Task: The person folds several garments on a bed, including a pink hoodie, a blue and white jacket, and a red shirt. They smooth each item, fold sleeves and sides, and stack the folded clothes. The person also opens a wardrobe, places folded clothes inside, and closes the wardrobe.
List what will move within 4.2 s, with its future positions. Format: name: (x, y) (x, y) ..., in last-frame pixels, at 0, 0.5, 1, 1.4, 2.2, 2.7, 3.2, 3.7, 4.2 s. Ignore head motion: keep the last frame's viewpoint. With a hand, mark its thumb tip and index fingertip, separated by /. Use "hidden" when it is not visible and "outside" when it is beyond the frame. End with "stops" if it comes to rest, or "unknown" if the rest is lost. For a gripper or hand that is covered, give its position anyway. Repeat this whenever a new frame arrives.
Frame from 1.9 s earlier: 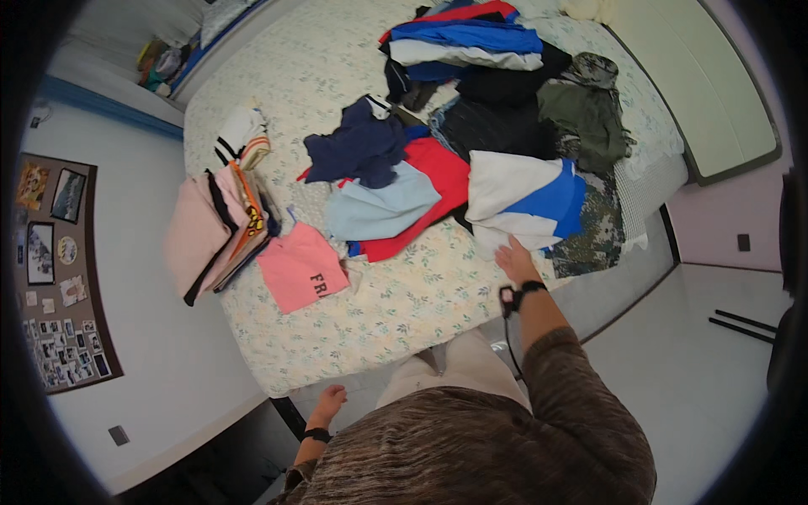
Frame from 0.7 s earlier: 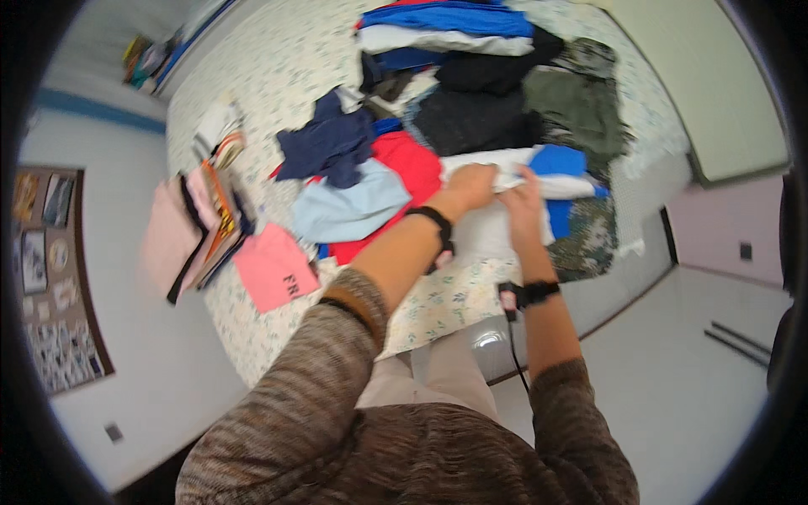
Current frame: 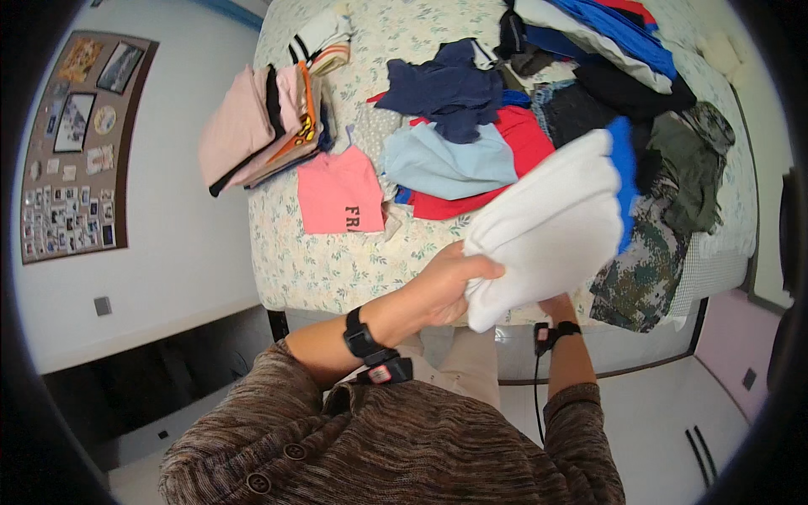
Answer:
blue and white jacket: (555, 225) (340, 255) (332, 262) (321, 261) (335, 268) (270, 265) (304, 244) (293, 241) (272, 242)
left hand: (501, 267)/(516, 240) (265, 291)/(272, 272) (287, 312)/(290, 310) (285, 249)/(282, 246) (291, 252)/(289, 246) (235, 269)/(240, 261) (293, 272)/(286, 257) (300, 256)/(287, 235) (245, 248)/(251, 246)
right hand: (544, 268)/(545, 260) (416, 284)/(442, 279) (383, 281)/(417, 270) (357, 250)/(363, 237) (384, 260)/(399, 251) (322, 239)/(330, 227) (331, 236)/(345, 222) (304, 237)/(310, 221) (264, 267)/(266, 255)

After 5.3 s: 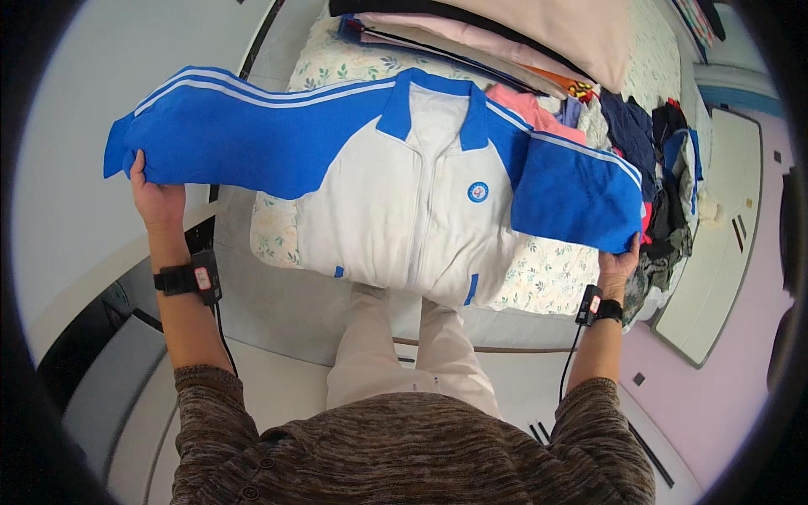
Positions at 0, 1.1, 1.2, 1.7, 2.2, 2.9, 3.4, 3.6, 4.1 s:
blue and white jacket: (410, 183) (419, 182) (420, 186) (417, 203) (423, 234) (435, 167) (428, 156) (402, 173) (399, 168)
left hand: (137, 150)/(148, 134) (474, 216)/(460, 173) (467, 223)/(461, 179) (310, 265)/(302, 251) (332, 317)/(325, 307) (295, 140)/(304, 139) (319, 151)/(310, 148) (291, 157)/(284, 157) (419, 205)/(415, 172)
right hand: (638, 231)/(628, 218) (472, 273)/(487, 252) (479, 277)/(499, 260) (468, 307)/(473, 298) (464, 325)/(460, 320) (553, 190)/(539, 188) (504, 215)/(504, 209) (485, 233)/(485, 228) (485, 239)/(484, 233)

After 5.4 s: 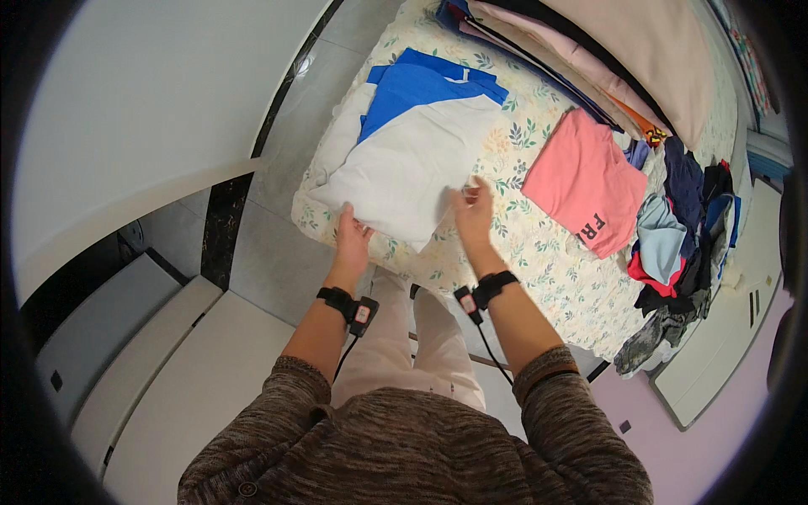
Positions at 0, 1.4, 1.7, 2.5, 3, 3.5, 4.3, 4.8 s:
blue and white jacket: (410, 149) (466, 139) (469, 137) (455, 131) stops
red polo shirt: (653, 278) (653, 278) (653, 278) (652, 290) (634, 321) (685, 350) (727, 416) (601, 322)
light blue garment: (660, 237) (660, 237) (660, 237) (683, 269) (666, 300) stops
left hand: (349, 207)/(360, 208) (425, 132)/(423, 97) (406, 154)/(410, 118) (568, 302)/(551, 293) (627, 323)/(623, 310) (679, 390)/(692, 349) unknown
right hand: (446, 188)/(467, 175) (467, 262)/(467, 261) (515, 284)/(515, 283) (634, 308)/(637, 294) (611, 356)/(609, 344) (669, 363)/(692, 333) (722, 436)/(726, 429) (595, 410)/(594, 406)

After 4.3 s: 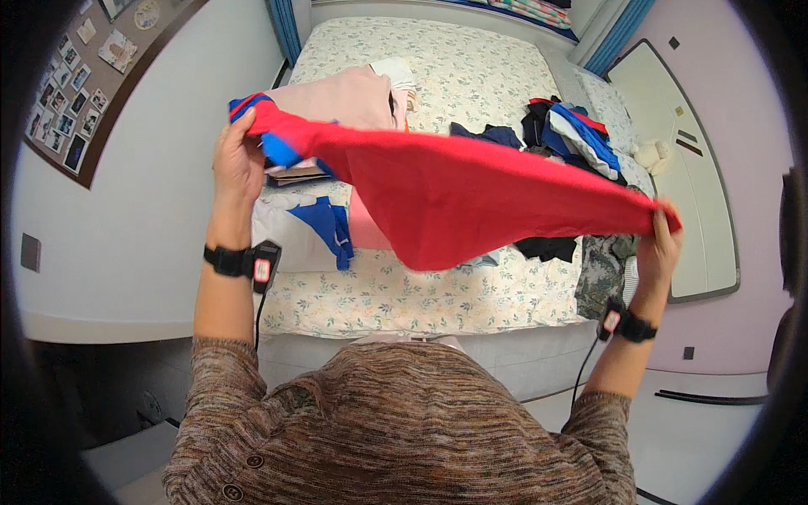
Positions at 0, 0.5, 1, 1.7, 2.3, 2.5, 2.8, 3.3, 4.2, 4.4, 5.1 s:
red polo shirt: (442, 189) (419, 274) (425, 285) (467, 216) (437, 208) (418, 231) (453, 213) (407, 233) (410, 302) (414, 298) (430, 275)
left hand: (251, 114)/(260, 102) (308, 285)/(306, 288) (320, 303)/(316, 310) (493, 173)/(490, 176) (388, 130)/(383, 111) (292, 128)/(293, 114) (299, 57)/(304, 59) (194, 199)/(209, 181) (309, 333)/(307, 337) (316, 326)/(314, 330) (366, 251)/(368, 251)
right hand: (655, 211)/(652, 201) (523, 350)/(520, 347) (524, 344)/(522, 340) (470, 243)/(488, 194) (543, 246)/(543, 241) (566, 271)/(567, 265) (618, 192)/(614, 186) (680, 282)/(672, 275) (494, 362)/(493, 364) (500, 360)/(500, 364) (520, 312)/(518, 317)

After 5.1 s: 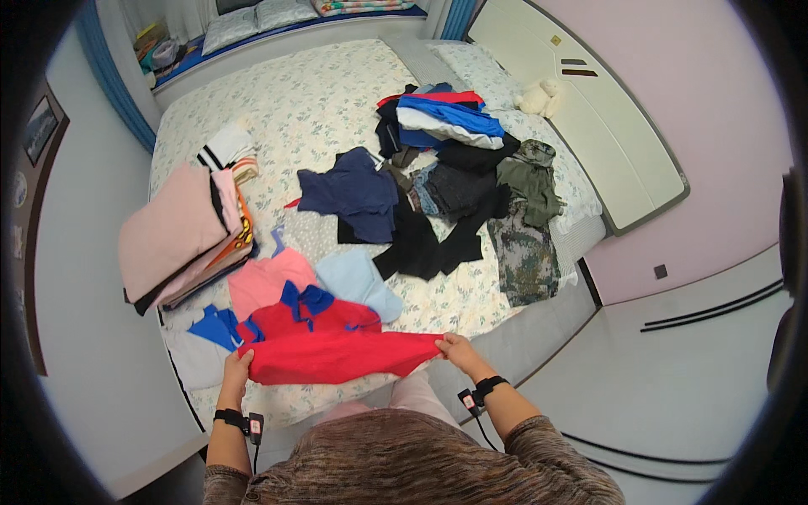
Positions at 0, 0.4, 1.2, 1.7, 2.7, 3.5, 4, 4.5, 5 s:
red polo shirt: (326, 343) (343, 332) (341, 340) (363, 346) (351, 294) stops
blue track pants with white stripes: (452, 114) (452, 114) (438, 111) (463, 206) (431, 283) (429, 359) (450, 344) (329, 448) (244, 462)
blue and white jacket: (446, 130) (446, 130) (420, 123) (445, 275) (468, 218) stops
left hand: (251, 351)/(256, 347) (321, 314)/(324, 313) (367, 288)/(359, 295) (362, 290)/(356, 294) (403, 272)/(411, 280) (392, 363)/(398, 354) (367, 318)/(367, 294) (280, 435)/(291, 432) (226, 470)/(238, 463)
right hand: (435, 342)/(435, 347) (457, 317)/(461, 320) (433, 120)/(433, 111) (484, 281)/(485, 271) (452, 326)/(444, 324) (469, 377)/(464, 373) (542, 327)/(516, 307) (374, 423)/(363, 401) (268, 435)/(261, 410)

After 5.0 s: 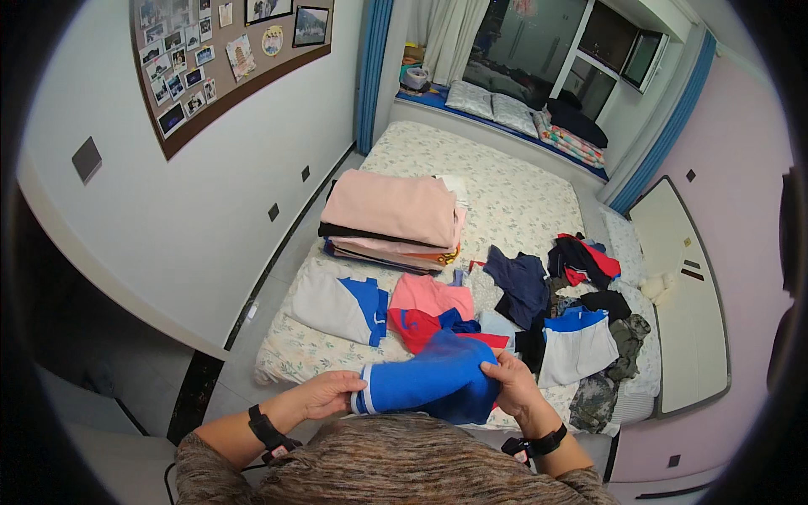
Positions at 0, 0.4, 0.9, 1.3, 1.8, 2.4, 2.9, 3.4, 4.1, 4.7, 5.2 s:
blue track pants with white stripes: (432, 379) (433, 365) (426, 329) (370, 305) (284, 258) (348, 356) (349, 356) (334, 347) (326, 324) (310, 280) (340, 307)
left hand: (366, 383)/(375, 387) (372, 347)/(374, 341) (348, 299)/(343, 297) (291, 251)/(293, 243) (254, 307)/(234, 284) (357, 415)/(361, 417) (359, 421)/(364, 424) (331, 381)/(337, 376) (307, 352)/(309, 359) (288, 308)/(296, 306) (326, 333)/(331, 339)
right hand: (482, 364)/(477, 351) (490, 349)/(476, 346) (498, 291)/(497, 289) (409, 216)/(397, 212) (372, 251)/(363, 212) (412, 388)/(407, 372) (417, 396)/(408, 376) (379, 355)/(373, 355) (353, 347)/(357, 352) (327, 273)/(327, 267) (413, 383)/(415, 379)

